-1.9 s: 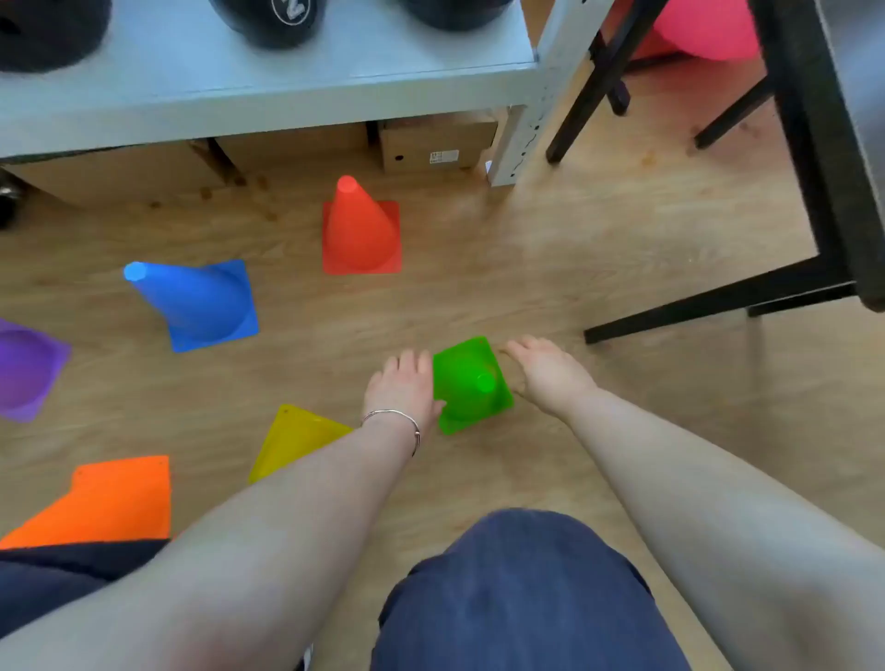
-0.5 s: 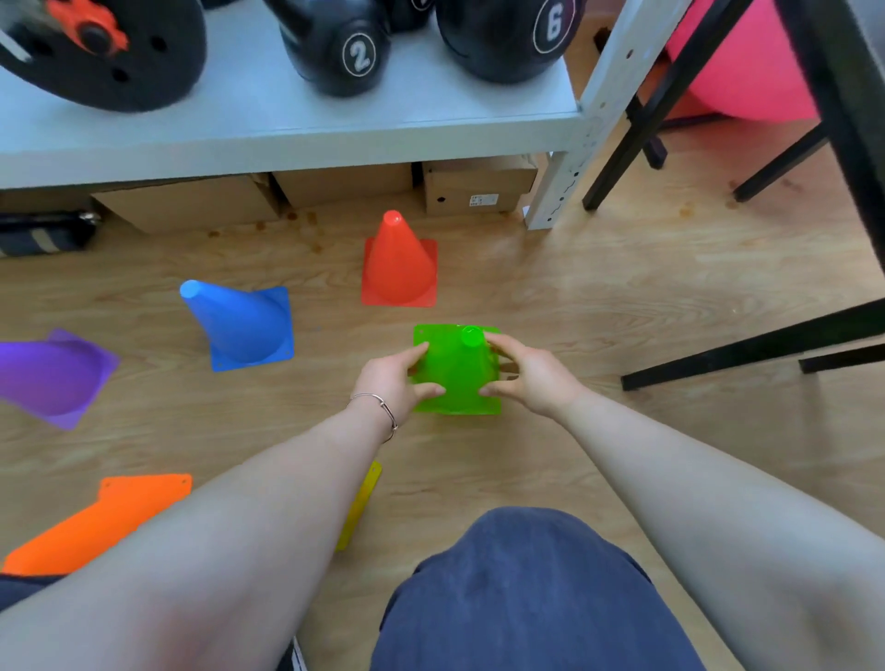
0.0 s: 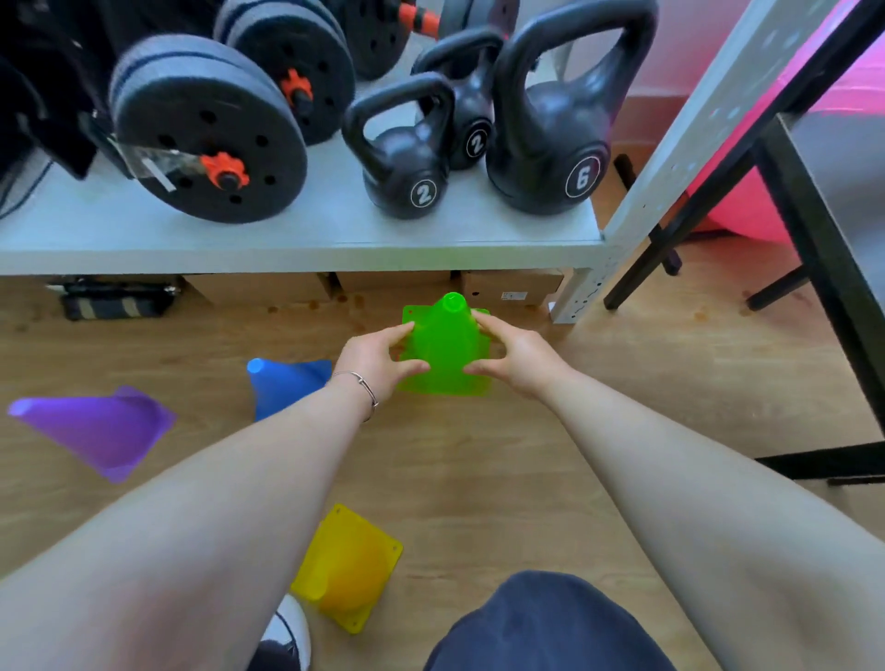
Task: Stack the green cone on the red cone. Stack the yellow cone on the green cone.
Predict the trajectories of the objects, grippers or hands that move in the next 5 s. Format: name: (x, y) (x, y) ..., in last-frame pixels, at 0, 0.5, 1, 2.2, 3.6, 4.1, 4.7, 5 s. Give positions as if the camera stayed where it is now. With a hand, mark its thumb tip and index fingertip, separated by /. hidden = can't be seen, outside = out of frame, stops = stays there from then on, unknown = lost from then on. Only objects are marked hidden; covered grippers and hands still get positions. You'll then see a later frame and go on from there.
green cone: (447, 340) (435, 318) (426, 337) (482, 418) (474, 430) stops
left hand: (429, 365)/(411, 323) (420, 339)/(408, 306) (415, 354)/(406, 322) (468, 436)/(456, 405) (445, 414)/(438, 368) (340, 390)/(320, 342) (284, 562)/(259, 523) (319, 604)/(293, 565)
right hand: (464, 371)/(471, 311) (451, 344)/(460, 295) (437, 355)/(451, 308) (493, 442)/(500, 392) (516, 417)/(518, 376) (439, 360)/(436, 316) (366, 495)/(330, 469) (374, 542)/(331, 516)

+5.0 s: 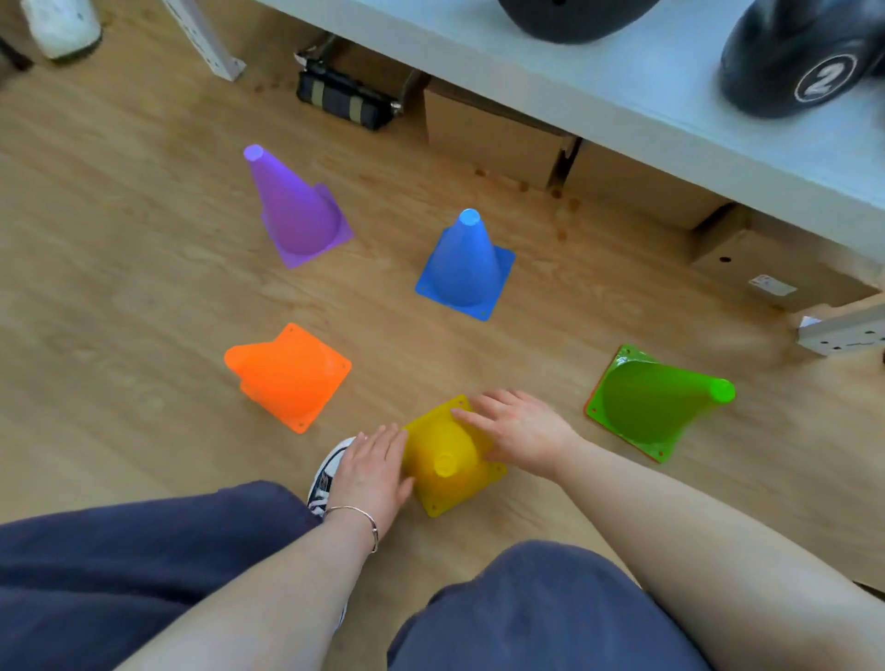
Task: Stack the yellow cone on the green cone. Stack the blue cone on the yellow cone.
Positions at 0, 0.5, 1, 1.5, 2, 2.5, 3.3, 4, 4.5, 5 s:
yellow cone: (448, 457) (456, 448) (521, 389) (637, 318) (712, 361) (669, 398) (659, 402) stops
left hand: (412, 475)/(403, 427) (436, 472)/(420, 418) (499, 420)/(487, 354) (605, 339)/(611, 261) (680, 370)/(704, 316) (641, 401)/(655, 357) (634, 396)/(637, 353) (596, 299)/(584, 230) (459, 225)/(437, 161) (421, 253)/(424, 203)
right hand: (485, 454)/(455, 405) (490, 460)/(469, 399) (553, 426)/(554, 349) (668, 368)/(692, 273) (717, 402)/(763, 333) (676, 430)/(712, 381) (668, 436)/(697, 397) (703, 340)/(752, 279) (598, 276)/(639, 213) (501, 275)/(522, 236)

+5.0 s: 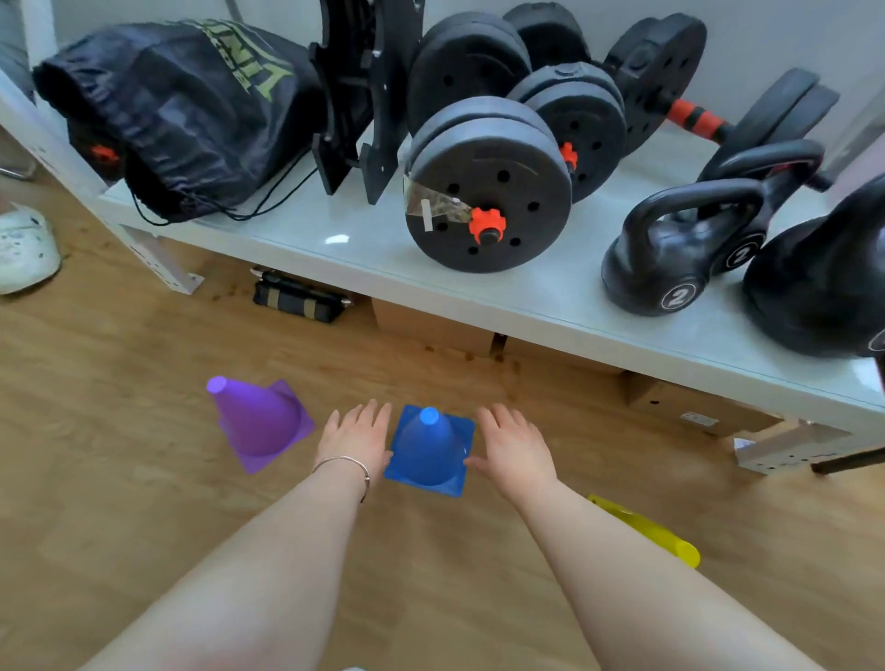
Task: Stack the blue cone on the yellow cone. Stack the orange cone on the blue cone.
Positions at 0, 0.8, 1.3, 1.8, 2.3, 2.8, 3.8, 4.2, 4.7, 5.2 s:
blue cone: (429, 445) (463, 478) (553, 457) (712, 511) (683, 560) (645, 566) (620, 565) stops
left hand: (387, 446)/(384, 397) (442, 496)/(432, 451) (522, 474)/(515, 420) (663, 513)/(661, 453) (647, 561)/(648, 518) (614, 567)/(614, 536) (608, 520)/(601, 457) (532, 426)/(510, 360) (331, 432)/(307, 373) (150, 572)/(121, 508)
right hand: (466, 458)/(478, 416) (477, 503)/(482, 446) (571, 483)/(567, 416) (727, 539)/(717, 461) (694, 586)/(693, 517) (661, 597)/(662, 535) (709, 526)/(732, 474) (632, 440)/(659, 369) (466, 418)/(464, 352) (327, 526)/(307, 463)

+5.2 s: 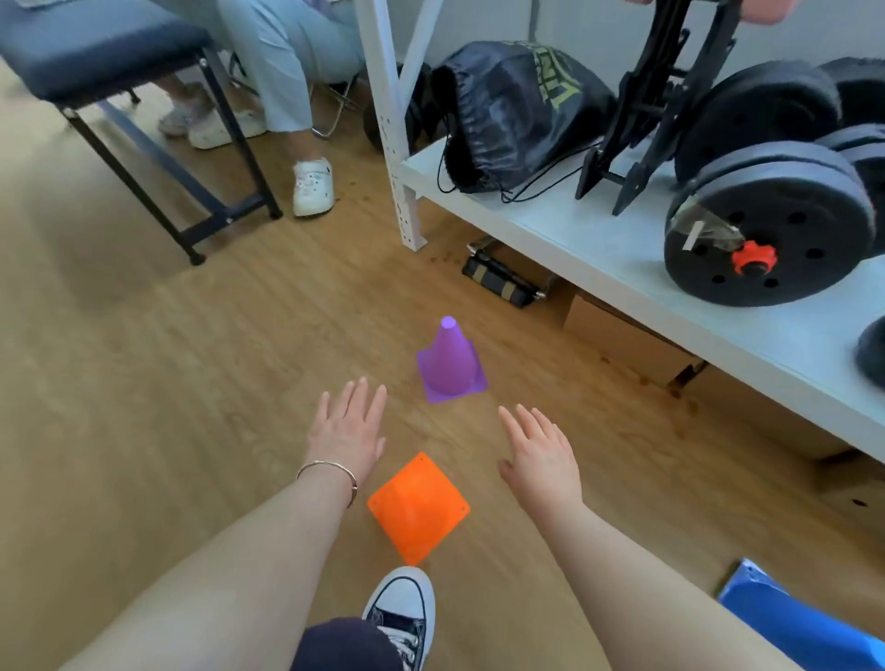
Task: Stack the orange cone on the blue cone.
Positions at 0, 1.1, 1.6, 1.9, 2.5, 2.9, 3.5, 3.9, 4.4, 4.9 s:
orange cone: (418, 508) (415, 494) (493, 469) (581, 475) outside outside (821, 656) (805, 650) (819, 660) outside
left hand: (383, 434)/(379, 381) (408, 524)/(384, 481) (478, 493)/(464, 438) (555, 495)/(548, 431) (803, 596)/(810, 514) (860, 663)/(878, 598) (762, 633)/(779, 590) (759, 637)/(767, 584) (774, 635)/(773, 591) (868, 537)/(833, 489)
right hand: (507, 462)/(504, 406) (445, 508)/(430, 454) (511, 501)/(518, 440) (592, 510)/(609, 445) (862, 639)/outside outside outside/(850, 658) outside/(838, 663) outside/(857, 650) outside

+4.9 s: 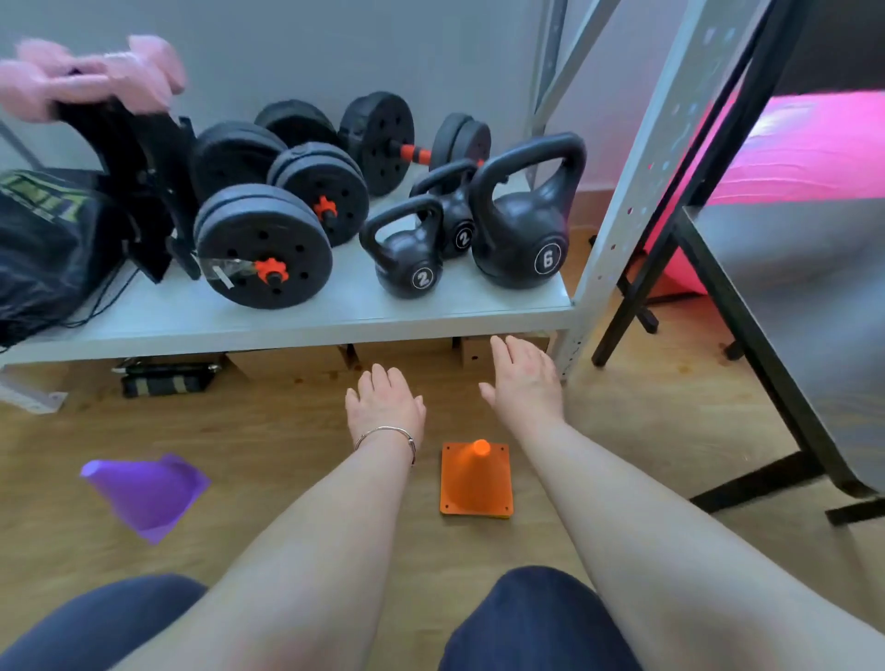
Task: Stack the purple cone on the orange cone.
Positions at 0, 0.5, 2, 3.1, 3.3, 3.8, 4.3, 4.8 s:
purple cone: (149, 494) (149, 494) (149, 494) (157, 497) (168, 491) (212, 479) (258, 413) (379, 385)
left hand: (418, 394)/(393, 380) (349, 345)/(318, 300) (77, 481)/(55, 450) (161, 523)/(131, 504) (168, 520)/(141, 497) (207, 505)/(195, 466) (247, 440)/(241, 393) (370, 414)/(360, 358)
right hand: (482, 382)/(499, 338) (417, 342)/(444, 291) (162, 446)/(167, 406) (183, 484)/(170, 467) (190, 488)/(178, 464) (217, 488)/(217, 456) (267, 430)/(274, 391) (390, 406)/(398, 355)

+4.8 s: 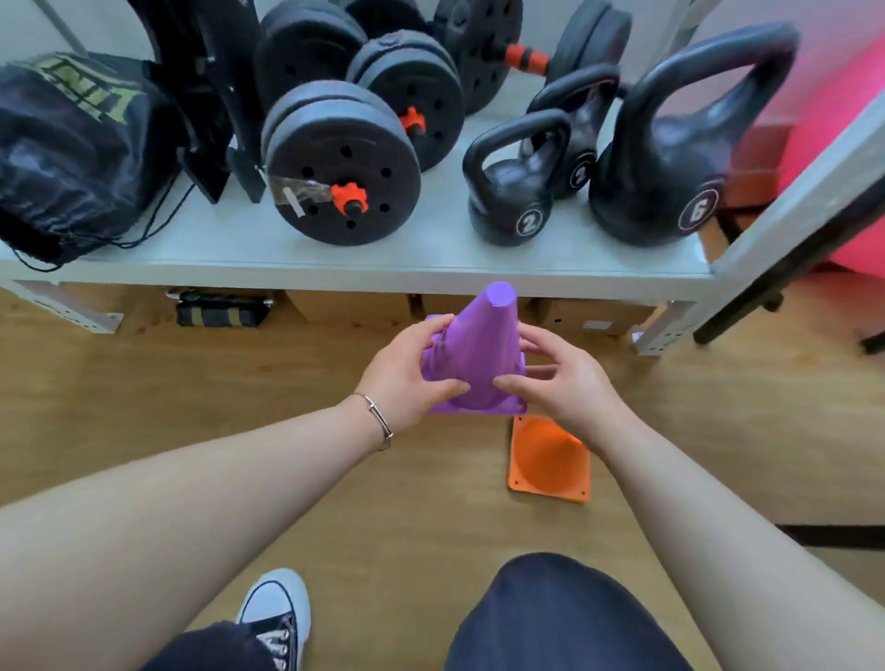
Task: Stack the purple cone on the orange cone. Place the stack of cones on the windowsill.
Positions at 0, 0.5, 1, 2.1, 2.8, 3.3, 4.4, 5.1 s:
purple cone: (478, 354) (603, 424) (580, 456) (556, 453) (552, 458) (572, 449) hidden hidden
left hand: (466, 389)/(455, 319) (583, 456)/(571, 386) (562, 480)/(555, 422) (524, 459)/(497, 430) (526, 429)/(513, 461) (518, 444)/(533, 465) unknown
right hand: (495, 384)/(505, 321) (611, 453)/(621, 392) (581, 484)/(594, 435) (595, 456)/(596, 448) (580, 446)/(578, 465) (614, 472)/(609, 469) unknown

